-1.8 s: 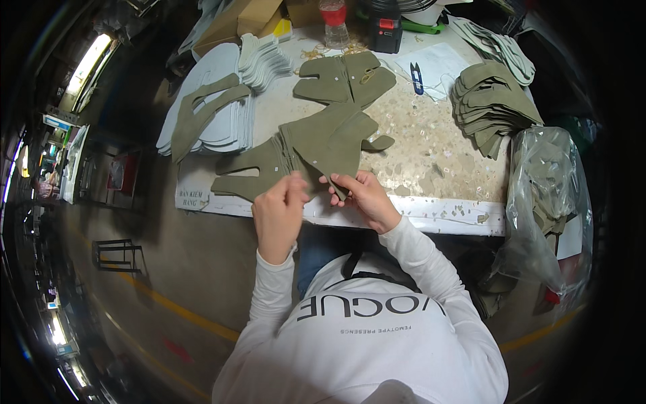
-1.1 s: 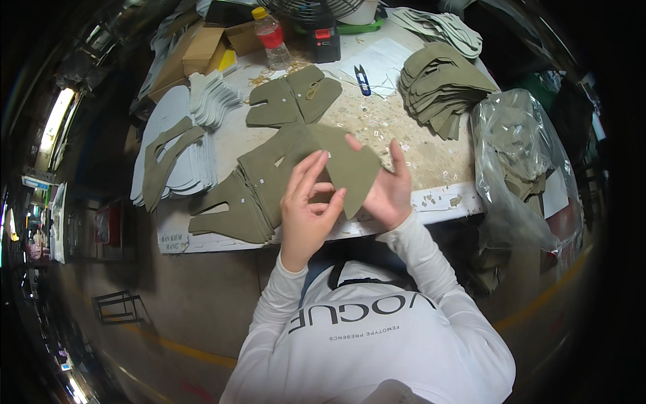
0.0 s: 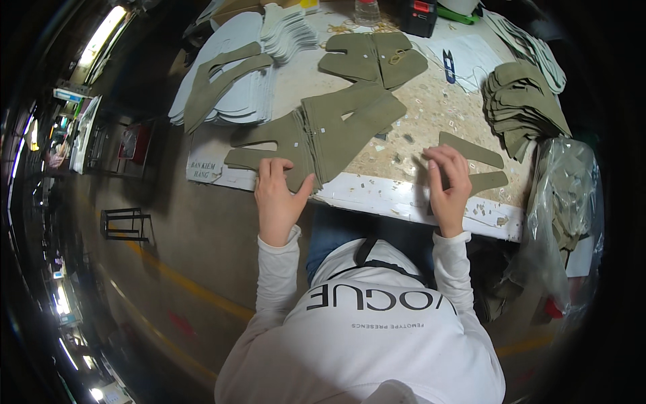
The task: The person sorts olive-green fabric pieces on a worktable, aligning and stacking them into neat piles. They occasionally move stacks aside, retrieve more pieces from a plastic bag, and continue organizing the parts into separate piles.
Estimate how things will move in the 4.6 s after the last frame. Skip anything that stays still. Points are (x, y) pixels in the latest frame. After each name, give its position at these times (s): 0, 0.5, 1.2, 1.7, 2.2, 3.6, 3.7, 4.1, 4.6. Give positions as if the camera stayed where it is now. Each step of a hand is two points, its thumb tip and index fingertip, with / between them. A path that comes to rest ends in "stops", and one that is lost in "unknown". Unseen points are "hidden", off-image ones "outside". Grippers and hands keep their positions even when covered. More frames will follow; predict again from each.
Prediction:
long forked olive fabric piece: (462, 167) (462, 167) (462, 167) (462, 167) (463, 167) (456, 178) (450, 186) stops
long forked olive fabric piece: (275, 146) (276, 145) (302, 172) (372, 158) (371, 154) (383, 166) stops
yellow rubber band: (398, 58) (398, 58) (398, 58) (398, 58) (398, 58) (398, 58) (398, 58) (398, 58) (422, 46)
left hand: (309, 176)/(289, 167) (300, 171)/(290, 167) (297, 181)/(324, 167) (319, 138)/(320, 116) (401, 204)/(404, 193) (398, 200)/(401, 172) (388, 185)/(391, 158) (339, 52)/(320, 51) (337, 65)/(322, 54)
right hand: (433, 163)/(429, 155) (434, 167)/(430, 159) (339, 185)/(326, 150) (429, 201)/(430, 174) (435, 208)/(441, 191) (436, 202)/(438, 180) (440, 201)/(440, 179) (431, 55)/(430, 51) (422, 41)/(425, 37)

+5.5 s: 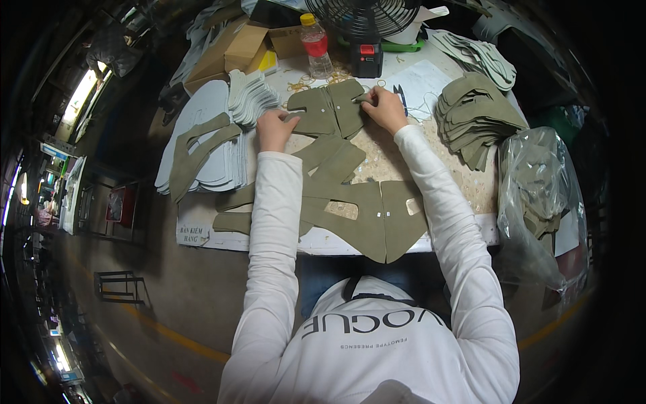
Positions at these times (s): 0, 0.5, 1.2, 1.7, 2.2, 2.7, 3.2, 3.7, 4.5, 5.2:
long forked olive fabric piece: (404, 214) (404, 214) (404, 214) (404, 214) (404, 214) (419, 215) (335, 212) (335, 213) (368, 223) (375, 223)
long forked olive fabric piece: (353, 214) (353, 214) (353, 214) (353, 214) (353, 214) (353, 214) (353, 214) (356, 227) (403, 228) (469, 223)
short notched olive fabric piece: (348, 107) (417, 113) (422, 189) (402, 202) (401, 212) (402, 212) (313, 216) (311, 217) (353, 226) (354, 224)
short notched olive fabric piece: (313, 112) (306, 111) (363, 170) (368, 209) (370, 213) (369, 209) (369, 209) (368, 218) (420, 220) (479, 218)
left hand: (297, 119)/(288, 113) (293, 97)/(279, 91) (337, 182)/(337, 152) (366, 238)/(361, 216) (368, 253)/(365, 233) (393, 223)/(395, 199) (295, 225)/(302, 194) (298, 228)/(299, 200) (339, 237)/(345, 205) (334, 237)/(339, 209)
right hand: (361, 107)/(366, 91) (419, 94)/(411, 85) (437, 212)/(441, 179) (405, 238)/(406, 221) (397, 257)/(403, 235) (405, 263)/(406, 243) (399, 228)/(400, 204) (375, 250)/(387, 201) (433, 240)/(424, 207) (491, 223)/(484, 187)

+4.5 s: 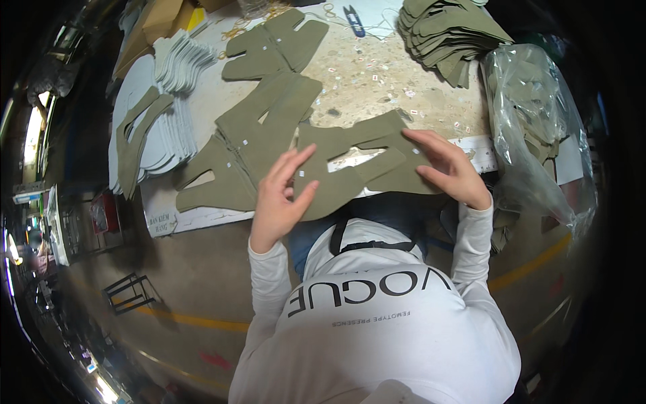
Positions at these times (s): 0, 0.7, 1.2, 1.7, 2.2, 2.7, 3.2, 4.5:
long forked olive fabric piece: (338, 164) (348, 162) (312, 148) (332, 165) (322, 168) (331, 166) (343, 158) (333, 173)
long forked olive fabric piece: (384, 162) (466, 150) (358, 160) (371, 158) (414, 148) stops
short notched olive fabric piece: (323, 170) (324, 167) (309, 157) (322, 169) (302, 175) (308, 177) (315, 171) (313, 183)
short notched olive fabric piece: (402, 151) (481, 145) (383, 146) (392, 148) (437, 143) stops
blue thread snips: (354, 21) (354, 21) (354, 21) (354, 21) (354, 21) (354, 21) (350, 11) (361, 170)
left hand: (311, 185)/(309, 147) (305, 186)/(303, 153) (294, 198)/(285, 175) (310, 190)/(307, 159) (283, 195)/(280, 162) (301, 155)/(300, 138) (343, 149)/(336, 134) (336, 134)/(337, 125)
right hand: (421, 172)/(404, 134) (491, 149)/(476, 106) (412, 144)/(394, 109) (411, 144)/(398, 121) (454, 145)/(442, 121) (453, 108)/(447, 79) (344, 17)/(352, 14) (352, 148)/(360, 165)

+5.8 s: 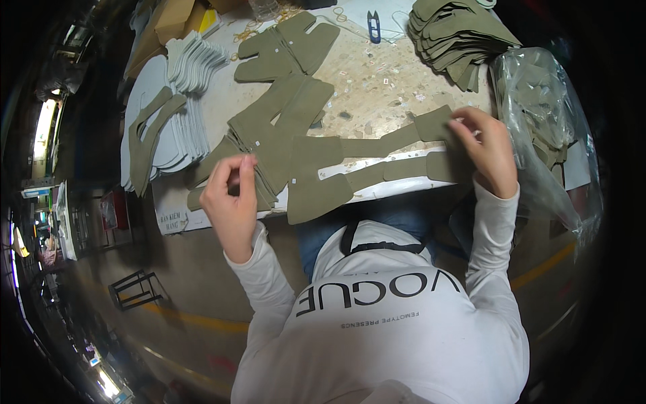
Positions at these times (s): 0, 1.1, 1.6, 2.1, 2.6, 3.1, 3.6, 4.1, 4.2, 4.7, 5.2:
long forked olive fabric piece: (341, 167) (343, 179) (328, 179) (270, 193) (389, 153) (369, 162) (373, 166) (372, 168) (372, 164) (381, 162) (390, 164)
long forked olive fabric piece: (419, 149) (384, 171) (362, 169) (387, 156) (412, 156) (400, 156) (409, 157) (447, 144) (480, 145) (382, 160) (390, 162)
short notched olive fabric piece: (315, 177) (319, 185) (311, 187) (275, 210) (366, 158) (344, 168) (350, 177) (349, 179) (349, 179) (341, 183) (385, 156)
short notched olive fabric piece: (446, 144) (395, 165) (385, 161) (413, 151) (423, 150) (416, 151) (428, 153) (470, 139) (498, 140) (359, 170) (391, 155)
left hand: (255, 160)/(253, 160) (292, 202)/(289, 178) (294, 198)/(294, 174) (259, 211)/(252, 159) (340, 176)/(342, 127) (322, 189)/(317, 148) (331, 204)/(324, 160) (330, 205)/(322, 165) (329, 204)/(322, 164) (330, 203)/(322, 161) (338, 176)/(341, 151)
right hand: (452, 125)/(454, 115) (431, 174)/(406, 116) (407, 163)/(394, 131) (438, 152)/(434, 133) (438, 163)/(433, 139) (433, 157)/(422, 130) (446, 150)/(437, 132) (487, 142)/(476, 116) (510, 142)/(499, 109) (351, 194)/(343, 159) (396, 165)/(377, 149)

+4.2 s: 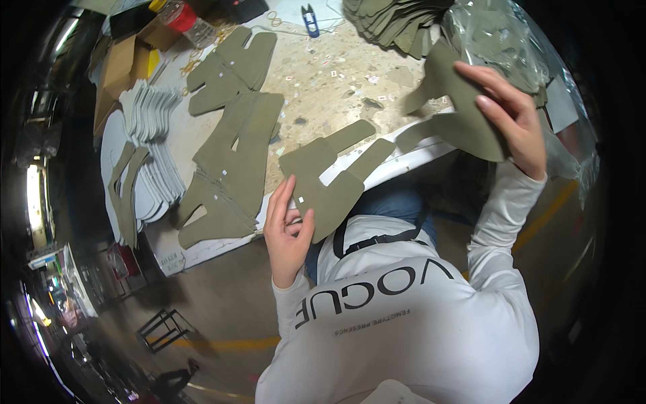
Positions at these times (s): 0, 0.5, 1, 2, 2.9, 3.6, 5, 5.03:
long forked olive fabric piece: (338, 164) (347, 160) (350, 162) (389, 0) hidden hidden hidden hidden
long forked olive fabric piece: (446, 113) (348, 156) (353, 159) outside hidden hidden hidden hidden
short notched olive fabric piece: (319, 185) (312, 191) (342, 155) outside hidden hidden hidden hidden
short notched olive fabric piece: (464, 103) (326, 173) (346, 153) outside hidden hidden hidden hidden
long forked olive fabric piece: (235, 147) (235, 147) (235, 147) (235, 147) (241, 146) (350, 116) (360, 118) (361, 118)
long forked olive fabric piece: (211, 212) (211, 212) (211, 212) (211, 212) (211, 212) (211, 212) (236, 169) (257, 161)
left hand: (309, 213)/(291, 176) (307, 213)/(288, 174) (307, 185)/(305, 159) (269, 198)/(275, 185) (251, 179)/(230, 170) (344, 169)/(319, 127) (259, 175)/(257, 168) (292, 166)/(290, 156)
right hand: (478, 102)/(457, 69) (326, 199)/(309, 166) (359, 160)/(334, 150) outside (343, 202)/(321, 190) (404, 66)/(360, 57) (368, 186)/(359, 151) (367, 186)/(358, 151)

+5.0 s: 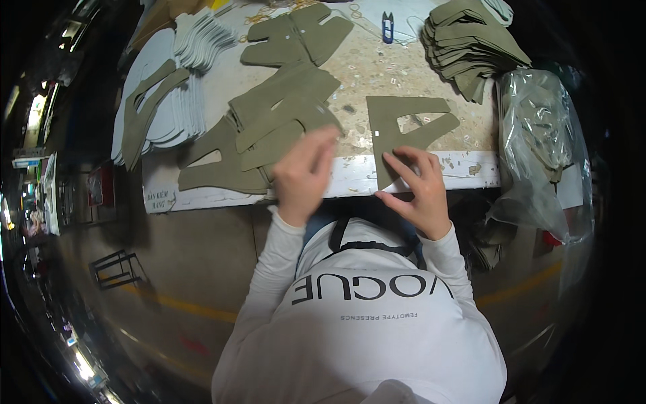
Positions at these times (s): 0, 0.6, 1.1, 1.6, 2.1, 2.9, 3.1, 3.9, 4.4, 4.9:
long forked olive fabric piece: (400, 129) (391, 140) (387, 142) (388, 149) stops
long forked olive fabric piece: (293, 129) (327, 153) (325, 156) (331, 155) stops
short notched olive fabric piece: (322, 32) (322, 32) (322, 32) (322, 32) (322, 32) (322, 32) (321, 30) (395, 54) (391, 134) (383, 146)
short notched olive fabric piece: (273, 42) (273, 42) (273, 42) (273, 42) (273, 42) (275, 39) (269, 35) (213, 204) (335, 145) (338, 157)
left hand: (327, 145)/(329, 136) (365, 204)/(376, 192) (358, 210)/(363, 192) (275, 77)/(269, 63) (261, 56)/(246, 49) (273, 44)/(268, 31) (242, 27)/(246, 15) (194, 206)/(195, 181) (334, 183)/(327, 154) (342, 196)/(335, 165)
right hand: (384, 192)/(390, 157) (388, 197)/(386, 178) (408, 185)/(408, 166) (388, 86)/(389, 82) (340, 31)/(348, 24) (339, 33)/(348, 23) (337, 31)/(348, 18) (390, 22)/(379, 17) (402, 170)/(403, 145) (396, 186)/(400, 157)

